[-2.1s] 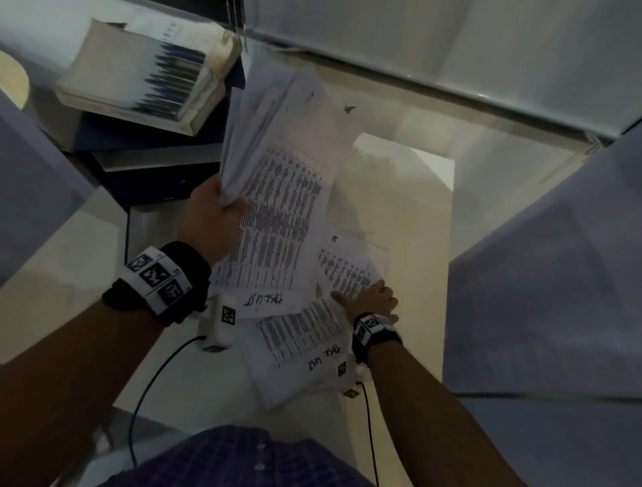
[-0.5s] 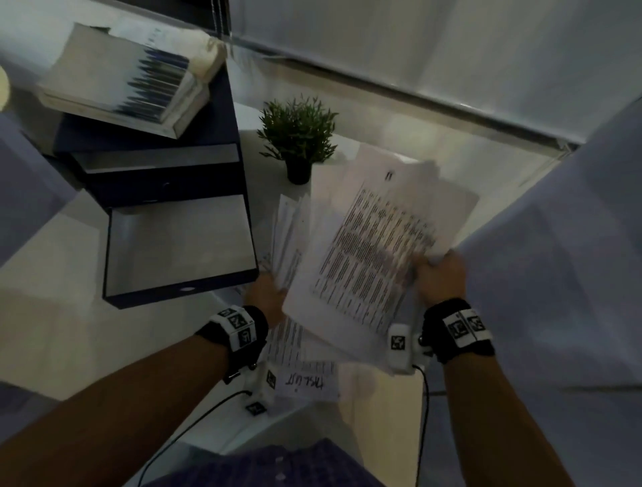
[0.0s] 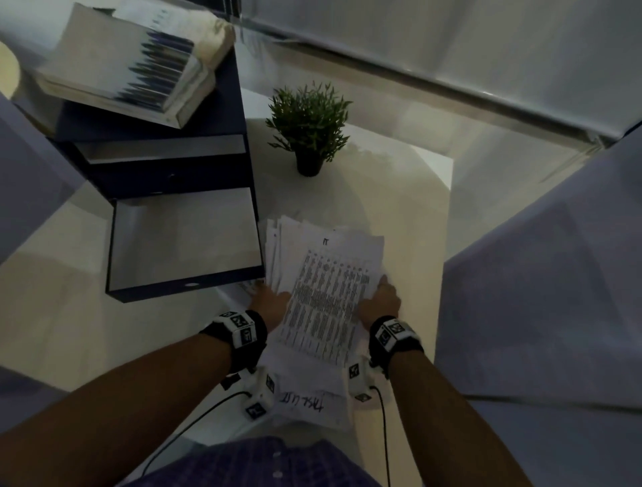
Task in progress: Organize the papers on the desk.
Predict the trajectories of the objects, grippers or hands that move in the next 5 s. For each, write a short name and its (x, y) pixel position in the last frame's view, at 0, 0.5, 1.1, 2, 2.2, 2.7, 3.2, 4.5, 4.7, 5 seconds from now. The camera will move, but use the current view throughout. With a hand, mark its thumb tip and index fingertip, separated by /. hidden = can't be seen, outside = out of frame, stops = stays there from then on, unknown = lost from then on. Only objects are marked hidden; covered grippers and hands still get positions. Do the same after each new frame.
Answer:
thick stack of printed papers: (321, 311) (319, 313) (350, 207) (344, 241) (354, 222) (254, 180) (240, 185) (325, 312) (321, 309) (326, 302)
printed sheets marked TASK LIST: (285, 341) (285, 341) (285, 341) (285, 341) (285, 341) (307, 317) (303, 317) (346, 308) hidden hidden
left hand: (289, 288)/(261, 280) (291, 291)/(269, 281) (284, 221)/(280, 194) (306, 259)/(303, 234) (304, 241)/(305, 244) (226, 188)/(225, 181) (210, 189)/(209, 178) (289, 286)/(282, 287) (301, 280)/(289, 278) (307, 279)/(300, 265)
right hand: (356, 300)/(381, 279) (360, 308)/(378, 280) (400, 237)/(411, 224) (364, 266)/(380, 253) (364, 257)/(379, 248) (325, 286)/(353, 262) (317, 301)/(341, 275) (375, 329)/(395, 315) (353, 333)/(366, 308) (359, 317)/(378, 303)

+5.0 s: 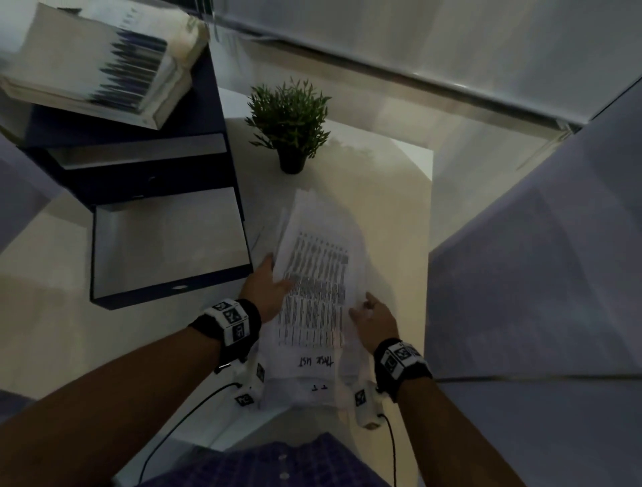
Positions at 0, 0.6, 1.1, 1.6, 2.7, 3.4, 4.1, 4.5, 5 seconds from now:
thick stack of printed papers: (316, 296) (248, 179) (232, 167) (233, 175) (316, 309) (320, 303) (317, 303) (320, 298) (320, 312)
printed sheets marked I.T.: hidden (309, 294) (300, 297) (308, 298) (343, 300) hidden hidden hidden hidden
left hand: (296, 275)/(288, 261) (207, 181)/(201, 168) (194, 171)/(186, 153) (196, 177)/(187, 158) (272, 275)/(277, 285) (290, 281)/(254, 273) (285, 286)/(257, 277) (291, 287)/(283, 277) (291, 282)/(261, 258)
right hand: (350, 309)/(367, 295) (304, 285)/(353, 282) (306, 292)/(333, 291) (323, 279)/(335, 283) (372, 304)/(384, 289) (367, 298)/(382, 277) (369, 316)/(368, 319) (351, 289)/(384, 281) (365, 273)/(375, 256)

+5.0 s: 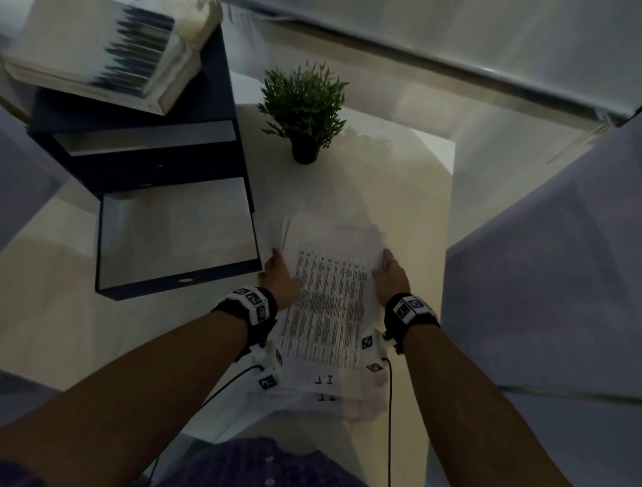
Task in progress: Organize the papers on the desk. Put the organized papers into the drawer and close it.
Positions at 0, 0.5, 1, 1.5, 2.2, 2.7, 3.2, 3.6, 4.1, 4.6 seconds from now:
thick stack of printed papers: (329, 309) (327, 303) (326, 307) (352, 254) (346, 215) (345, 219) (339, 221) (339, 221) (341, 226) (342, 228)
left hand: (300, 278)/(269, 251) (284, 281)/(276, 268) (293, 291)/(271, 276) (312, 249)/(306, 227) (303, 223)/(298, 201) (309, 227)/(302, 201) (311, 228)/(301, 198) (311, 228)/(303, 201) (311, 233)/(302, 199) (314, 228)/(306, 195)
right hand: (377, 271)/(388, 253) (382, 291)/(379, 295) (386, 316)/(391, 323) (383, 265)/(406, 245) (378, 237)/(398, 223) (429, 189)/(446, 178) (458, 156)/(456, 156) (439, 147)/(456, 146) (428, 174)/(469, 157) (458, 179)/(443, 188)

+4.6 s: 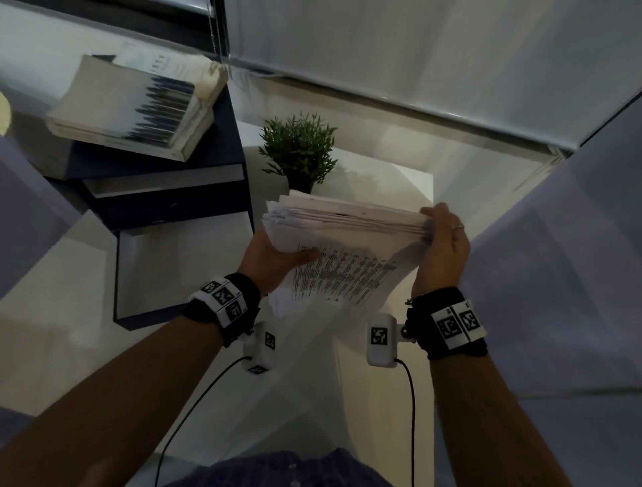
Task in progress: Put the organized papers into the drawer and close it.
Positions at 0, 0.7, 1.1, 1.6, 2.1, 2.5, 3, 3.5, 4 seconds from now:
left hand: (318, 253)/(309, 224) (307, 244)/(299, 226) (316, 235)/(279, 207) (283, 195)/(276, 186) (286, 190)/(288, 188) (290, 185)/(288, 186) (285, 183)/(289, 195) (316, 229)/(295, 195) (303, 201)/(298, 202)
right hand: (437, 207)/(426, 214) (377, 239)/(403, 221) (371, 256)/(392, 234) (397, 227)/(406, 223) (411, 222)/(412, 217) (400, 220)/(411, 216) (408, 215)/(412, 214) (413, 218)/(409, 217) (417, 215)/(421, 203)

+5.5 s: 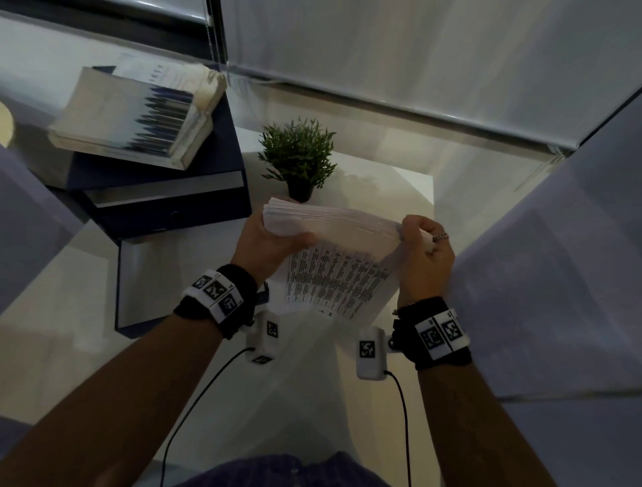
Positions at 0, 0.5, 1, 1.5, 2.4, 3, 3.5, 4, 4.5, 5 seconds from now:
thick stack of printed papers: (339, 259) (342, 257) (343, 253) (346, 261) (342, 255) (346, 241) (345, 248) (342, 243) (338, 238) (342, 235)
left hand: (318, 236)/(305, 211) (318, 234)/(306, 214) (315, 244)/(305, 230) (319, 265)/(308, 232) (317, 263)/(311, 233) (310, 231)/(305, 224) (318, 254)/(303, 230) (320, 253)/(306, 227) (309, 253)/(300, 226) (307, 231)/(300, 220)
right hand: (404, 221)/(408, 221) (375, 245)/(391, 231) (375, 245)/(397, 227) (368, 272)/(403, 248) (359, 280)/(387, 254) (372, 256)/(382, 252) (360, 273)/(396, 249) (350, 275)/(371, 252) (341, 288)/(363, 269) (363, 253)/(380, 235)

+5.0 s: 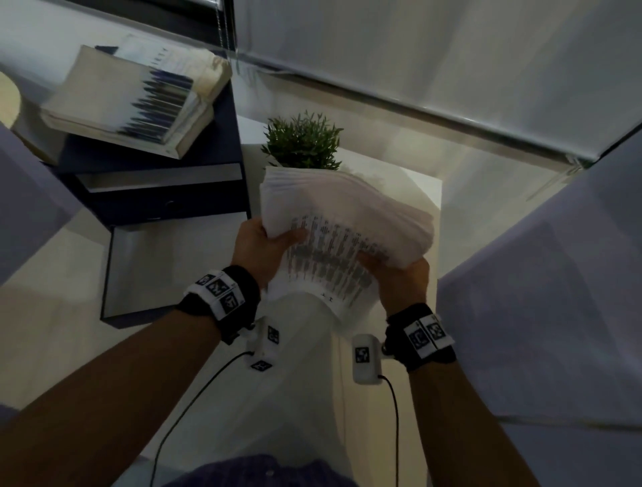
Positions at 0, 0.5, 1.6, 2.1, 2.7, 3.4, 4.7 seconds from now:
thick stack of printed papers: (339, 238) (332, 256) (346, 256) (352, 255) (357, 255) (362, 260) (350, 257)
left hand: (303, 231)/(297, 219) (248, 197)/(267, 180) (309, 226)/(296, 203) (279, 238)/(297, 233) (309, 251)/(301, 237) (323, 260)/(315, 237) (289, 239)/(284, 234)
right hand: (360, 258)/(379, 240) (356, 276)/(380, 252) (382, 266)/(398, 251) (372, 278)/(393, 260) (384, 273)/(395, 266) (372, 284)/(388, 275) (409, 270)/(424, 263)

